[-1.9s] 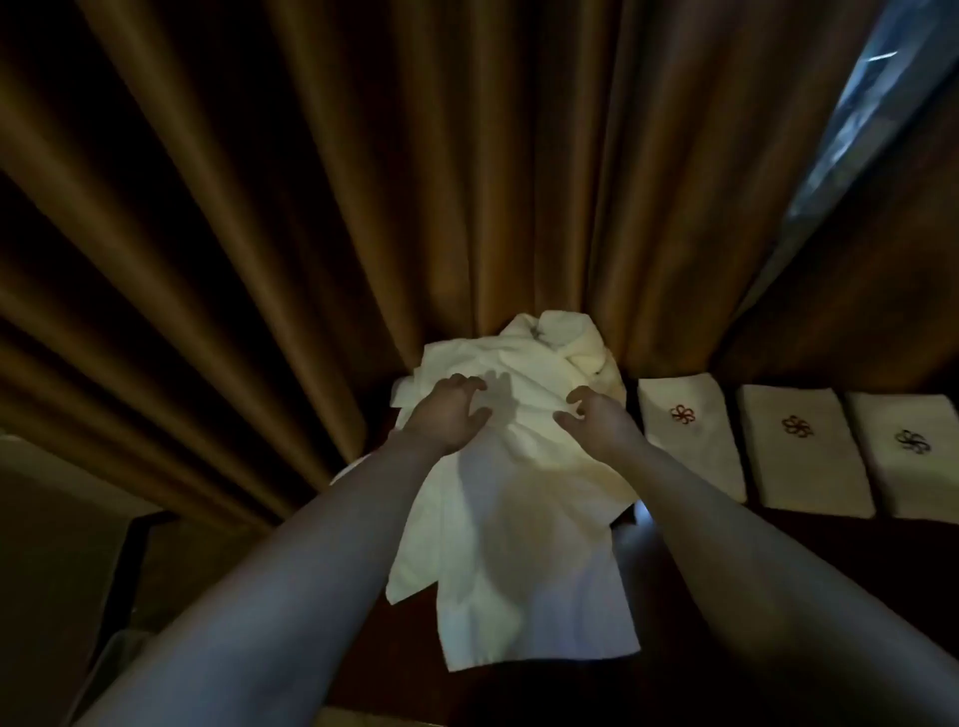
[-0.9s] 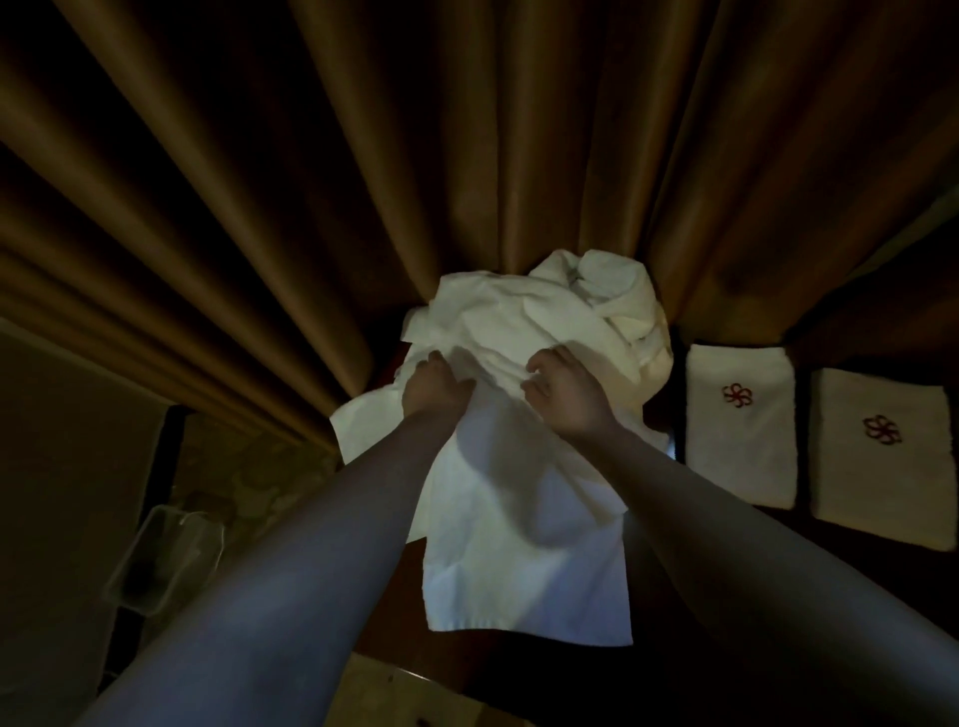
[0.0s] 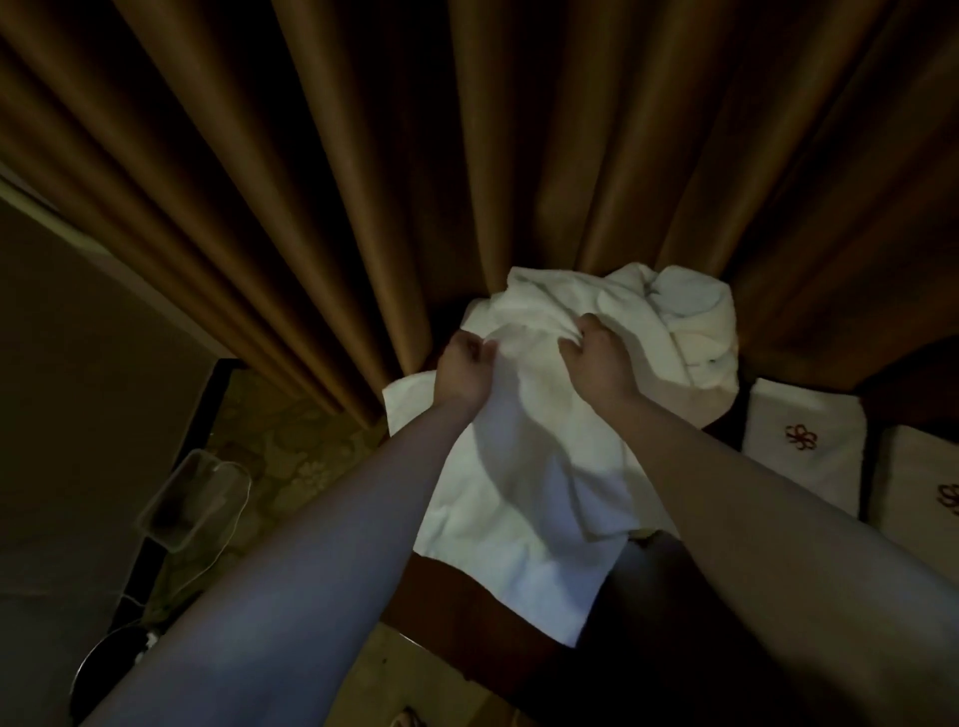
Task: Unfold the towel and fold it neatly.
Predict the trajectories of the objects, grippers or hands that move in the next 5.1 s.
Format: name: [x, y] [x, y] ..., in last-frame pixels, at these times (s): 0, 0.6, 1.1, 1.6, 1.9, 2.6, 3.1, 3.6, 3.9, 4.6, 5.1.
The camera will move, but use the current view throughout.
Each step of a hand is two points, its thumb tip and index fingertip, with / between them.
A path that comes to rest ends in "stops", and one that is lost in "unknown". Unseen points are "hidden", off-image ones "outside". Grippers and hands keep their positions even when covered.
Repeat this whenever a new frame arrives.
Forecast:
white towel with blue flower embroidery: [539, 442] [588, 411] [634, 513] [539, 674] [649, 677] outside outside outside outside outside outside
left hand: [493, 339]/[487, 350] [615, 221]/[611, 192] [740, 162]/[751, 217] [778, 280]/[766, 319] [933, 352]/[874, 405] outside outside outside outside outside outside
right hand: [567, 333]/[578, 322] [677, 182]/[648, 207] [884, 233]/[874, 254] [659, 616]/[675, 564] [866, 593]/[859, 594] outside outside unknown

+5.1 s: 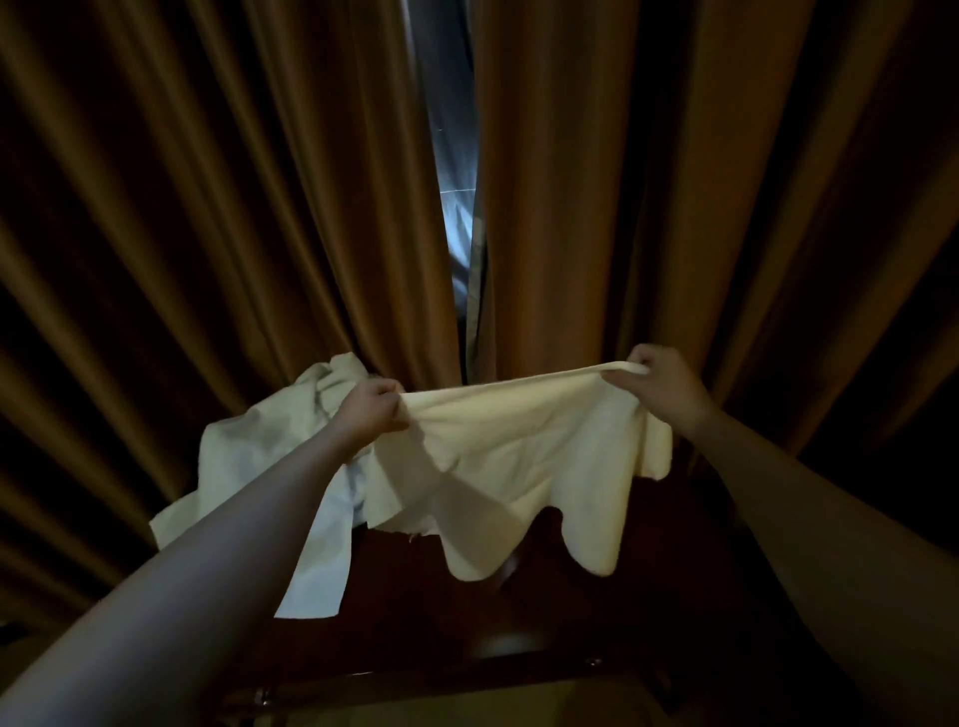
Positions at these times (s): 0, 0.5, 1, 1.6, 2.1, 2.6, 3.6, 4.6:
white towel with blue flower embroidery: [517, 457] [549, 488] [519, 624] [525, 660] [546, 555] [542, 548] [548, 544] [571, 536]
left hand: [389, 399]/[405, 409] [391, 447]/[413, 438] [346, 533]/[366, 513] [381, 565]/[394, 554] [431, 505]/[434, 498] [453, 482]/[449, 476] [590, 521]/[593, 503] [651, 528]/[643, 497]
right hand: [605, 369]/[629, 382] [633, 396]/[652, 398] [645, 514]/[677, 516] [630, 542]/[652, 545] [599, 469]/[615, 473] [585, 464]/[599, 463] [671, 506]/[688, 513] [708, 510]/[714, 520]

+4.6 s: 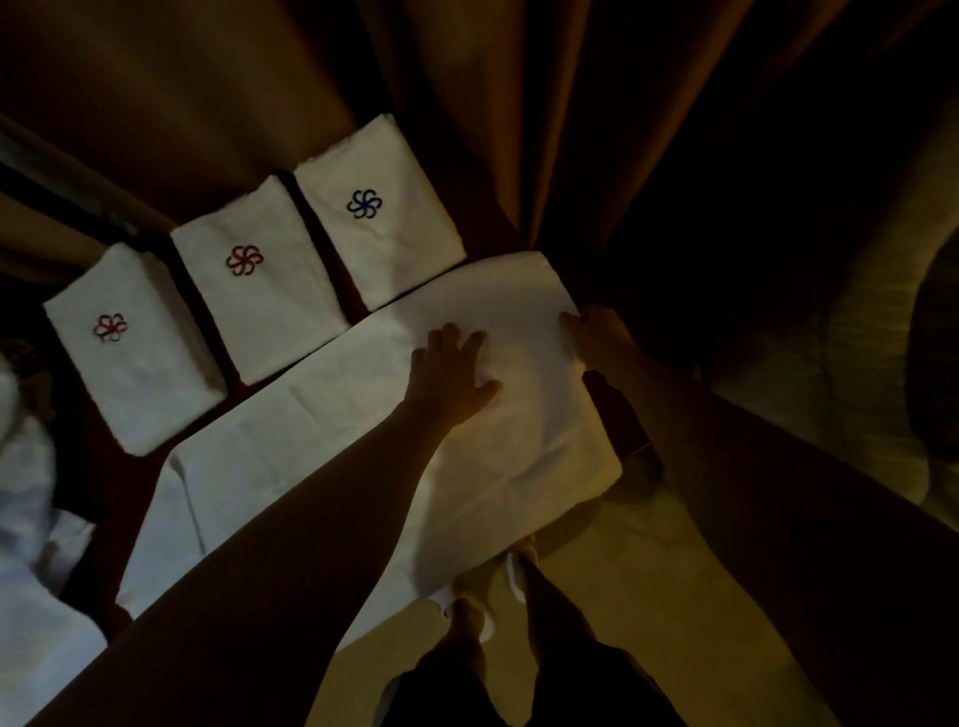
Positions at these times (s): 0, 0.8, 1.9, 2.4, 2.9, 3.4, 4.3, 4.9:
white towel with blue flower embroidery: [390, 442] [400, 452] [410, 448] [391, 448] [377, 451] [370, 484] [316, 522] [338, 501]
left hand: [496, 379]/[477, 328] [494, 382]/[473, 316] [490, 353]/[469, 299] [452, 366]/[442, 318] [394, 365]/[403, 339] [242, 521]/[228, 498] [61, 579]/[71, 575] [200, 557]/[145, 521]
right hand: [568, 316]/[579, 316] [604, 358]/[601, 391] [594, 370]/[605, 356] [508, 259]/[520, 261] [459, 320]/[460, 303] [328, 453]/[319, 425] [178, 527]/[193, 511] [273, 482]/[270, 443]

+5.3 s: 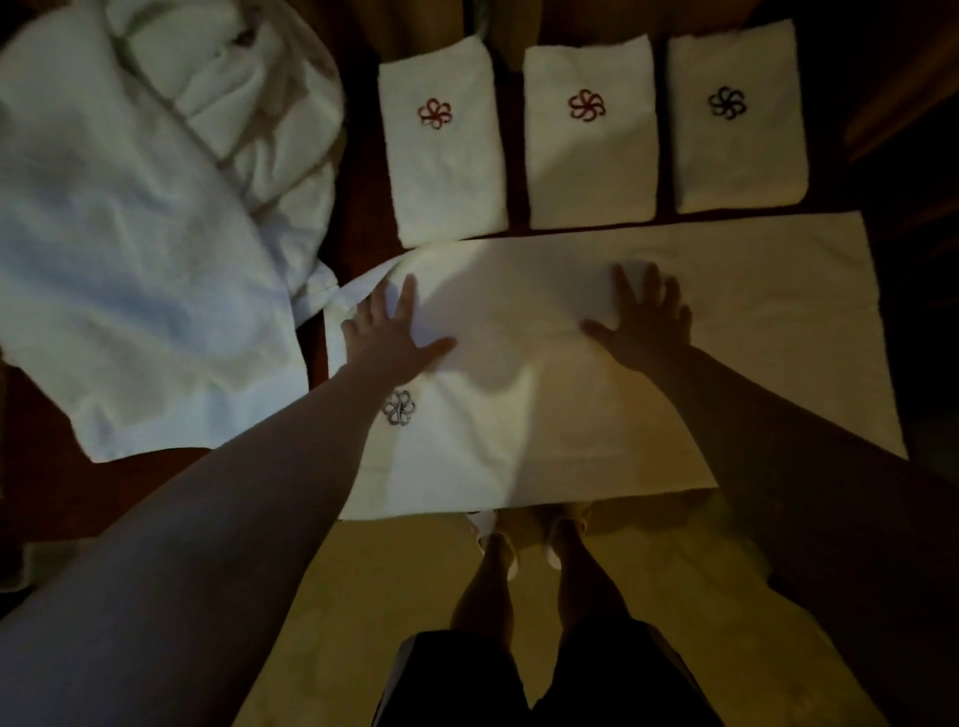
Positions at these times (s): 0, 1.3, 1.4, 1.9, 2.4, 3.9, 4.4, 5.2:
white towel with blue flower embroidery: [599, 367] [625, 365] [623, 362] [632, 372] [630, 386] [645, 414] [649, 380] [635, 342]
left hand: [453, 338]/[405, 274] [546, 387]/[507, 338] [538, 386]/[502, 332] [551, 466]/[531, 449] [573, 523]/[539, 435] [555, 483]/[531, 486] [551, 390]/[522, 393] [699, 372]/[656, 346]
right hand: [586, 322]/[621, 269] [643, 380]/[653, 329] [646, 377]/[650, 324] [707, 458]/[699, 433] [684, 462]/[691, 440] [806, 502]/[817, 504] [867, 406]/[876, 391] [860, 352]/[868, 326]

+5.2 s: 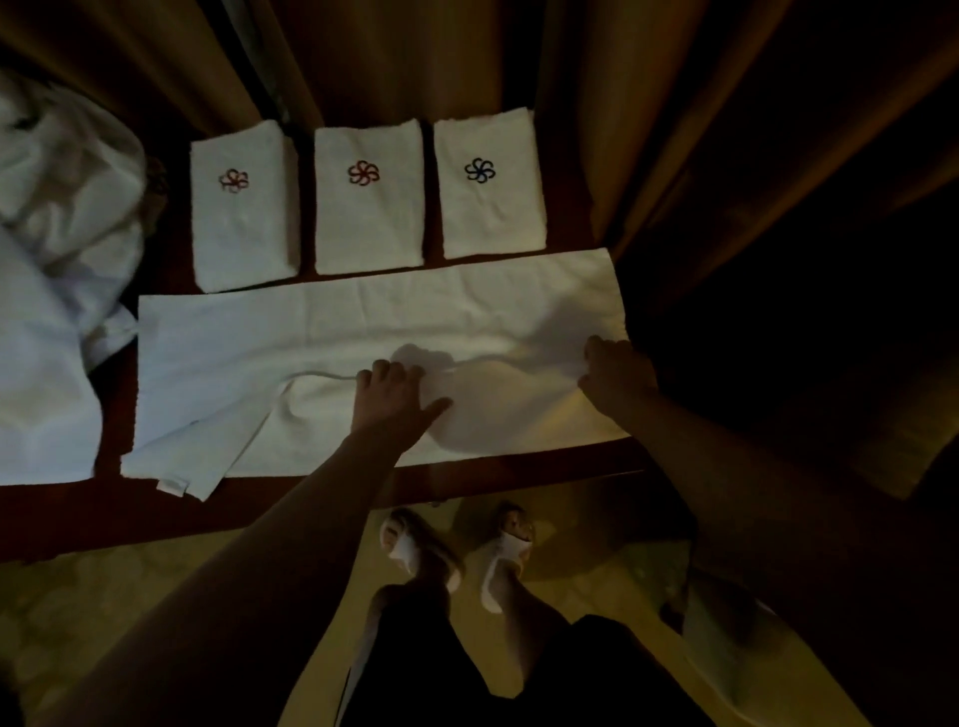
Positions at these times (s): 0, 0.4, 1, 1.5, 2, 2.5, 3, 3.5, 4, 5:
white towel with blue flower embroidery: [390, 367] [390, 369] [389, 364] [387, 365] [360, 374] [323, 376] [310, 378] [311, 377] [315, 378] [349, 363]
left hand: [444, 391]/[418, 371] [441, 356]/[434, 357] [448, 373]/[444, 350] [287, 417]/[285, 370] [177, 487]/[167, 433] [145, 474]/[147, 438] [121, 440]/[127, 456] [109, 445]/[106, 455] [101, 470]/[105, 460] [168, 370]/[172, 354]
right hand: [586, 369]/[596, 347] [615, 338]/[637, 332] [592, 355]/[623, 306] [407, 377]/[414, 357] [274, 406]/[264, 379] [214, 385]/[244, 393] [176, 376]/[204, 375] [223, 375]/[242, 371] [235, 390]/[235, 374] [282, 348]/[295, 321]

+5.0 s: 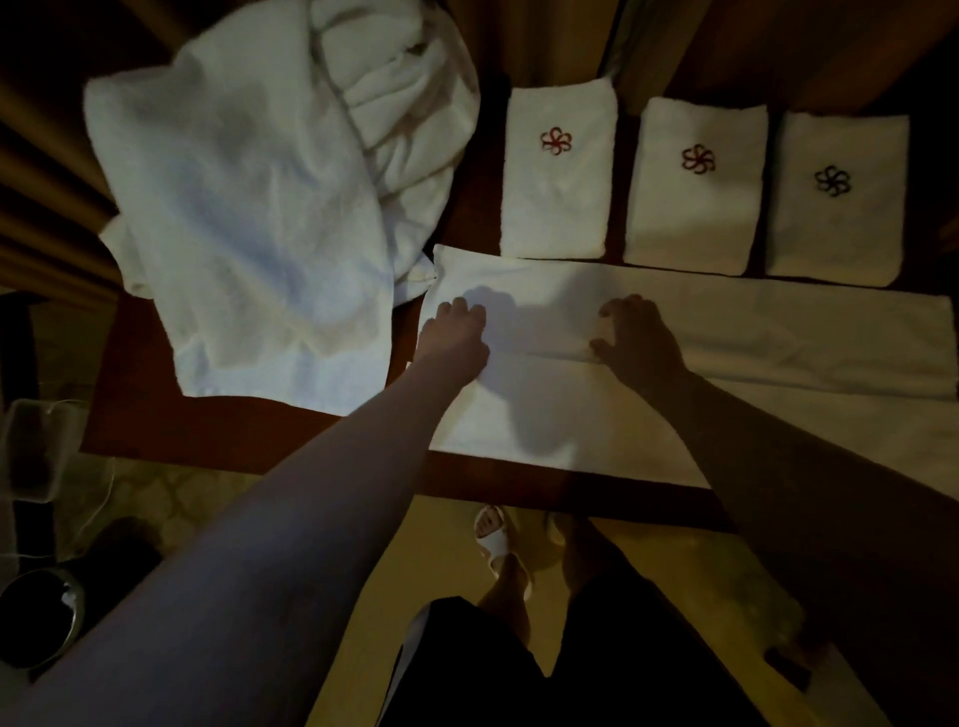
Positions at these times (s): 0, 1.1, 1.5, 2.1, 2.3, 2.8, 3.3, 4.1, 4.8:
white towel with blue flower embroidery: [682, 375] [685, 381] [691, 428] [679, 435] [684, 433] [685, 424] [690, 400] [723, 399] [693, 408]
left hand: [476, 334]/[475, 317] [476, 319]/[479, 304] [462, 387]/[467, 369] [502, 428]/[497, 413] [593, 437]/[595, 409] [698, 442]/[688, 382] [737, 397]/[732, 365] [742, 368]/[743, 361] [716, 465]/[714, 432]
right hand: [596, 338]/[608, 311] [624, 309]/[630, 287] [629, 401]/[631, 383] [638, 448]/[633, 442] [644, 434]/[663, 417] [801, 450]/[825, 424] [855, 391]/[861, 366] [920, 351]/[920, 338] [894, 453]/[898, 459]

